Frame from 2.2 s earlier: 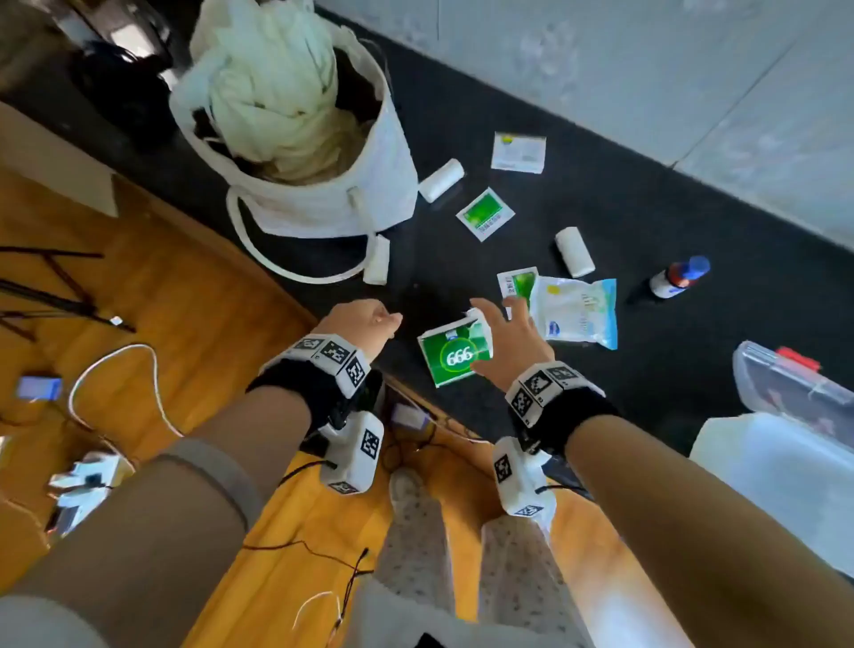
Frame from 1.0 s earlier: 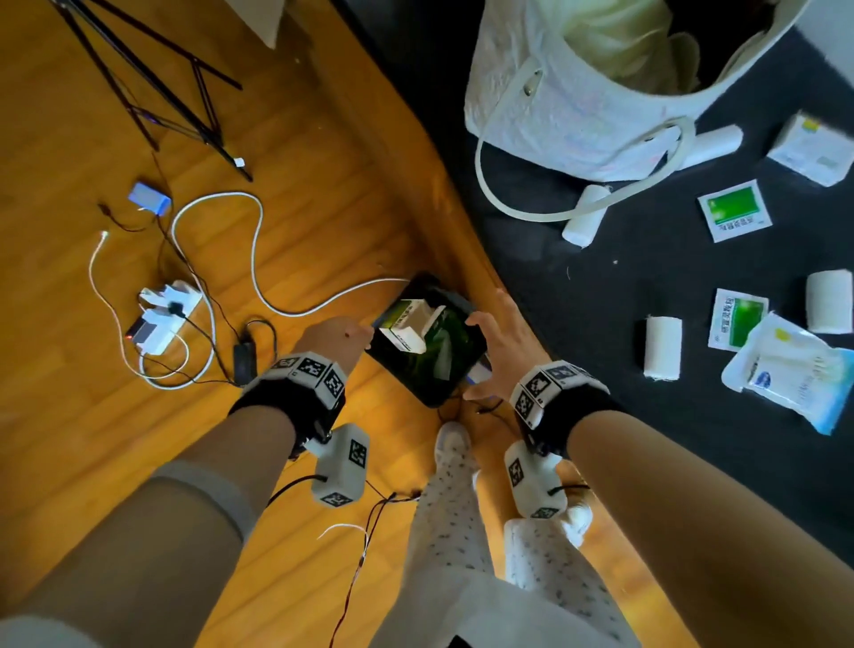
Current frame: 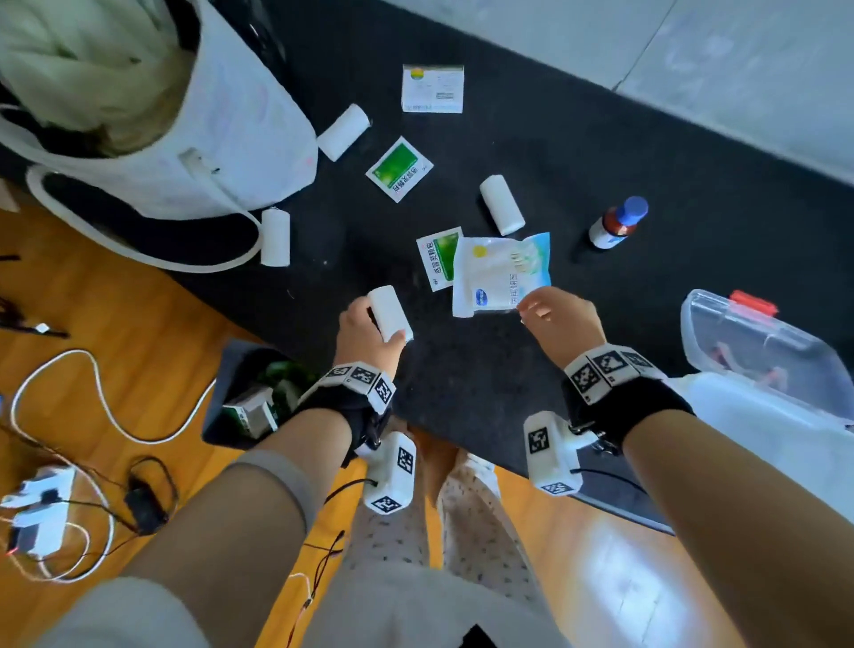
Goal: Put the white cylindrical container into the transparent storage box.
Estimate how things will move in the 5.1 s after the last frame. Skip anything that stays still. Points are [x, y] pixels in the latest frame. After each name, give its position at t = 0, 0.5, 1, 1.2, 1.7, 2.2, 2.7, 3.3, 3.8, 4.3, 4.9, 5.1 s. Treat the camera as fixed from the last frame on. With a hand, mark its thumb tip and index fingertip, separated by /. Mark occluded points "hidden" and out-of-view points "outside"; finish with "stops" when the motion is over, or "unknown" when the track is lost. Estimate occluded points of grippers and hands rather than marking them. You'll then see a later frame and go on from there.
white cylindrical roll: [390, 314] [368, 265] [317, 260] [346, 261] [529, 267] [733, 376] [664, 367] [768, 394] [779, 415] [718, 400] [736, 405] [736, 405]
white cylindrical roll: [275, 238] [275, 238] [277, 230] [318, 224] [522, 214] [733, 328] [660, 324] [782, 349] [737, 366] [734, 408] [699, 417] [682, 414]
white cylindrical roll: [502, 204] [502, 204] [496, 203] [491, 207] [601, 264] [795, 440] [692, 399] [698, 396] stops
left hand: [402, 335]/[373, 308] [380, 285]/[364, 261] [333, 245]/[286, 253] [374, 249]/[327, 252] [554, 266]/[542, 259] [769, 387]/[753, 372] [686, 361]/[687, 354] [804, 412]/[810, 389] [758, 403]/[733, 310] [758, 437]/[744, 387] [687, 434]/[688, 388] [682, 437]/[690, 376]
right hand: [528, 313]/[516, 314] [493, 249]/[487, 235] [478, 234]/[481, 214] [482, 230]/[473, 218] [587, 281]/[628, 236] [772, 438]/[815, 416] [676, 409]/[694, 379] [752, 429]/[783, 390] [760, 425]/[783, 410] [718, 427]/[737, 402] [697, 434]/[716, 398] [686, 429]/[689, 410]

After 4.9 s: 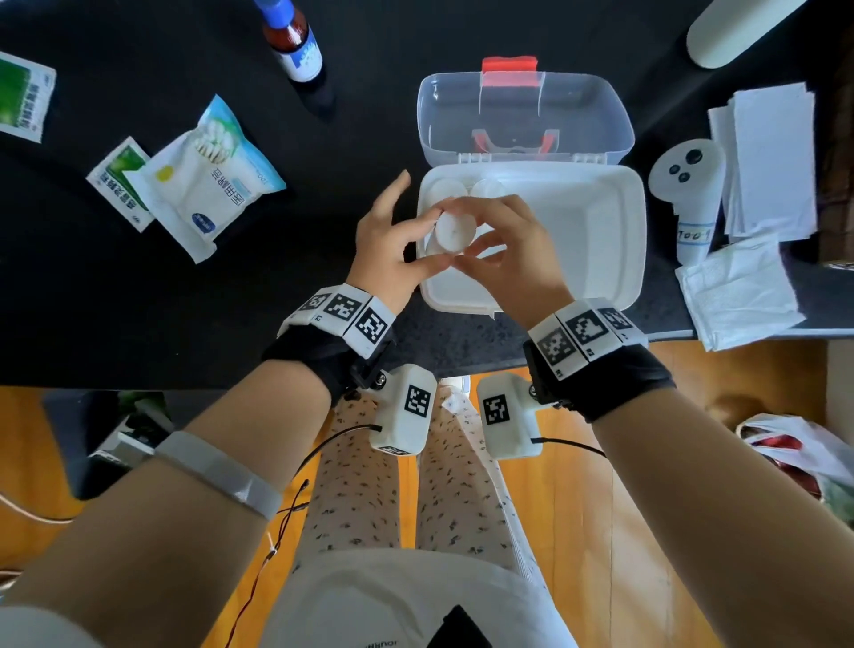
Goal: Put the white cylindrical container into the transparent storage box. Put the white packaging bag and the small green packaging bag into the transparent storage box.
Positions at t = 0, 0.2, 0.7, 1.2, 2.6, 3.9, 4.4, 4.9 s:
white and blue packaging bag: [204, 178] [204, 178] [204, 178] [215, 177] [192, 132] [536, 270] [517, 277] [488, 276]
small green and white sachet: [121, 182] [121, 182] [121, 182] [121, 182] [117, 183] [357, 187] [369, 190] [359, 194]
small green and white sachet: [23, 96] [23, 96] [23, 96] [23, 96] [101, 147] [325, 187] [338, 190] [322, 197]
left hand: [447, 256]/[436, 203] [442, 263]/[427, 188] [411, 252]/[381, 178] [179, 198]/[158, 163] [117, 179]/[88, 170] [372, 198]/[354, 182] [387, 198]/[370, 183] [371, 201]/[356, 187]
right hand: [448, 252]/[447, 199] [449, 252]/[442, 228] [463, 264]/[447, 228] [270, 195]/[266, 156] [202, 147]/[191, 119] [549, 275]/[533, 251] [537, 268]/[515, 262] [545, 285]/[498, 254]

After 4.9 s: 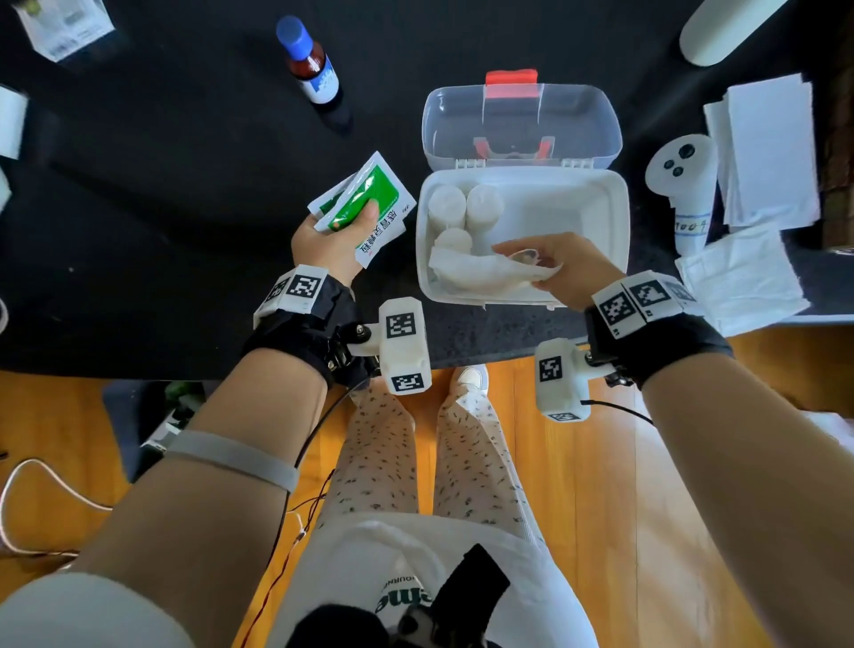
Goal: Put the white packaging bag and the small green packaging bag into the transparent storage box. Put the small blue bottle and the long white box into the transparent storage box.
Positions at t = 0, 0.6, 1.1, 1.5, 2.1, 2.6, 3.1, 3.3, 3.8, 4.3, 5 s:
white and blue packaging bag: [487, 270] [518, 279] [518, 279] [518, 279] [518, 279] [498, 280] [483, 256] [483, 248] [496, 259] [495, 281] [495, 281]
small green and white sachet: [368, 200] [499, 144] [636, 136] [555, 172] [555, 184] [632, 222] [578, 274] [567, 271] hidden hidden hidden
small green and white sachet: [338, 204] [464, 147] [460, 171] [512, 203] [557, 192] [631, 216] [578, 273] [567, 271] hidden hidden hidden
left hand: [379, 206]/[366, 194] [498, 149]/[492, 147] [452, 160]/[449, 153] [480, 163]/[501, 163] [516, 188]/[526, 159] [478, 294]/[496, 258] [459, 242]/[465, 226] [457, 238]/[463, 221] [478, 231]/[482, 242] [465, 214]/[476, 226] [88, 96]/[98, 90]
right hand: [542, 277]/[498, 250] [514, 205]/[516, 185] [621, 143]/[639, 139] [540, 146]/[542, 116] [565, 178]/[566, 165] [654, 212]/[659, 207] [587, 261]/[594, 248] [579, 258]/[581, 237] [553, 281]/[550, 302] [565, 276]/[569, 239] [284, 65]/[285, 28]

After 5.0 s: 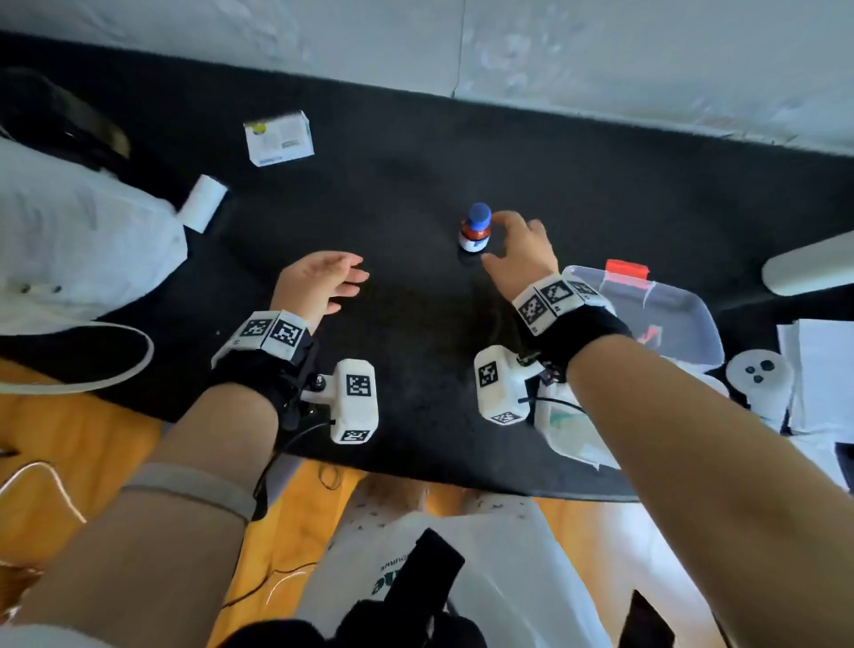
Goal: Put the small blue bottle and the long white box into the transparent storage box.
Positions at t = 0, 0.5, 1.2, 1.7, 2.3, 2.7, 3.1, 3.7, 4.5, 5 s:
white cylindrical roll: [201, 203] [201, 203] [221, 189] [311, 143] [329, 248] [378, 290] [536, 329] [560, 400] [620, 408] [659, 423]
small bottle with blue cap: [475, 228] [417, 215] [396, 208] [395, 198] [406, 217] [468, 291] [655, 333] [618, 401] stops
long white medicine box: [279, 139] [279, 139] [279, 139] [280, 128] [298, 223] [363, 251] [518, 312] [547, 396] [626, 417] [564, 476]
left hand: [352, 256]/[366, 258] [253, 213]/[238, 196] [229, 198]/[213, 204] [326, 166]/[317, 154] [329, 271]/[337, 249] [404, 303]/[397, 277] [566, 327]/[559, 301] [595, 391]/[574, 362] [675, 424]/[638, 358] [574, 421]/[581, 414]
right hand: [488, 252]/[491, 222] [406, 199]/[414, 199] [371, 195]/[380, 187] [371, 184]/[380, 175] [385, 203]/[393, 197] [450, 287]/[455, 277] [671, 335]/[690, 329] [630, 418]/[624, 403] [624, 424]/[609, 351] [651, 441]/[680, 404]

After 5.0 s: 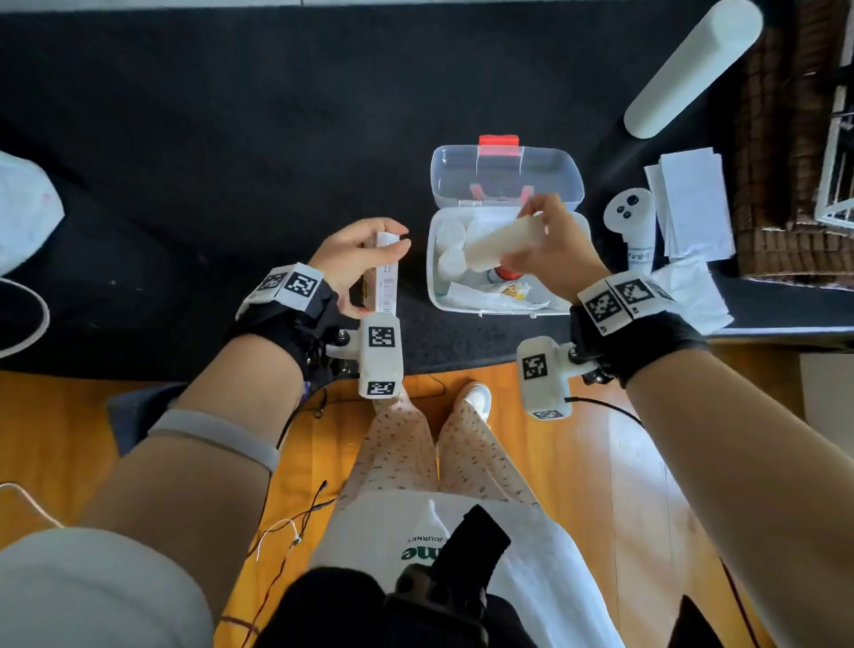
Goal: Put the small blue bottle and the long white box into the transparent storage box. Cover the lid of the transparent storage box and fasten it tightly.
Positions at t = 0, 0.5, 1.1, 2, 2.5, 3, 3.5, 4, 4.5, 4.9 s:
white cylindrical roll: [504, 242] [487, 255] [489, 241] stops
long white medicine box: [382, 271] [376, 284] [383, 241] [549, 214] [534, 223] [531, 206] stops
transparent storage box lid with red latch: [506, 175] [506, 175] [506, 175] [506, 175] [506, 175] [506, 175] [493, 172] [506, 126] [505, 210] [502, 223]
left hand: [414, 246]/[415, 235] [389, 268]/[406, 246] [390, 208]/[392, 213] [437, 220]/[433, 232] [432, 217]/[439, 232] [429, 180]/[420, 197] [436, 141]/[424, 169] [385, 108]/[417, 126] [414, 195]/[426, 199] [437, 215]/[421, 215]
right hand: [501, 261]/[517, 218] [496, 268]/[494, 234] [463, 249]/[469, 203] [564, 231]/[557, 206] [553, 237]/[540, 218] [577, 201]/[581, 183] [569, 194]/[580, 189] [638, 107]/[593, 113] [627, 192]/[599, 186] [596, 213]/[596, 208]

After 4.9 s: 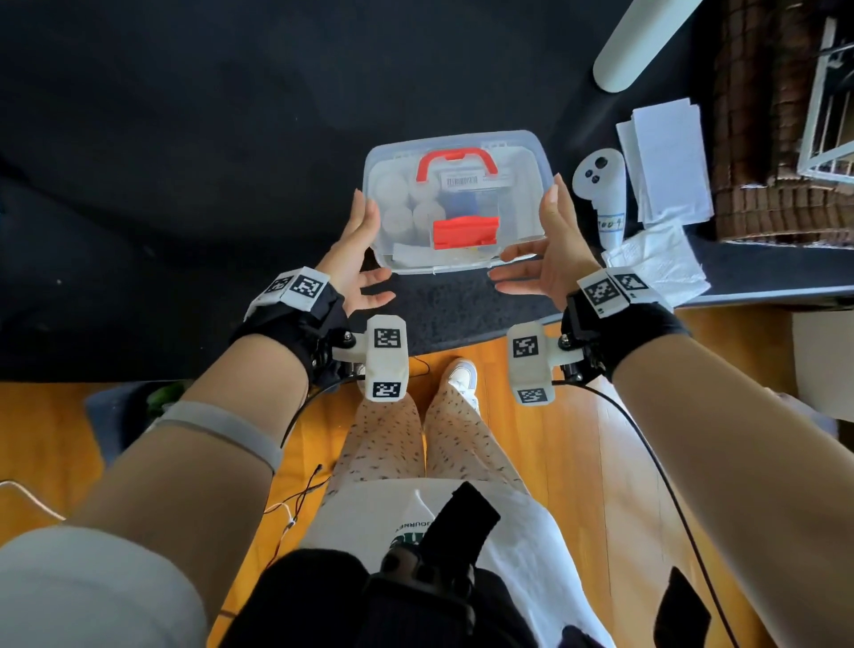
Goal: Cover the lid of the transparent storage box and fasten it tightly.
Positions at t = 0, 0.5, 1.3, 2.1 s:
left hand: [372, 193]/[364, 194] [396, 241]/[375, 209] [398, 253]/[373, 212] [394, 249]/[367, 208]
right hand: [548, 182]/[553, 175] [518, 219]/[549, 193] [491, 245]/[546, 202] [473, 262]/[553, 196]

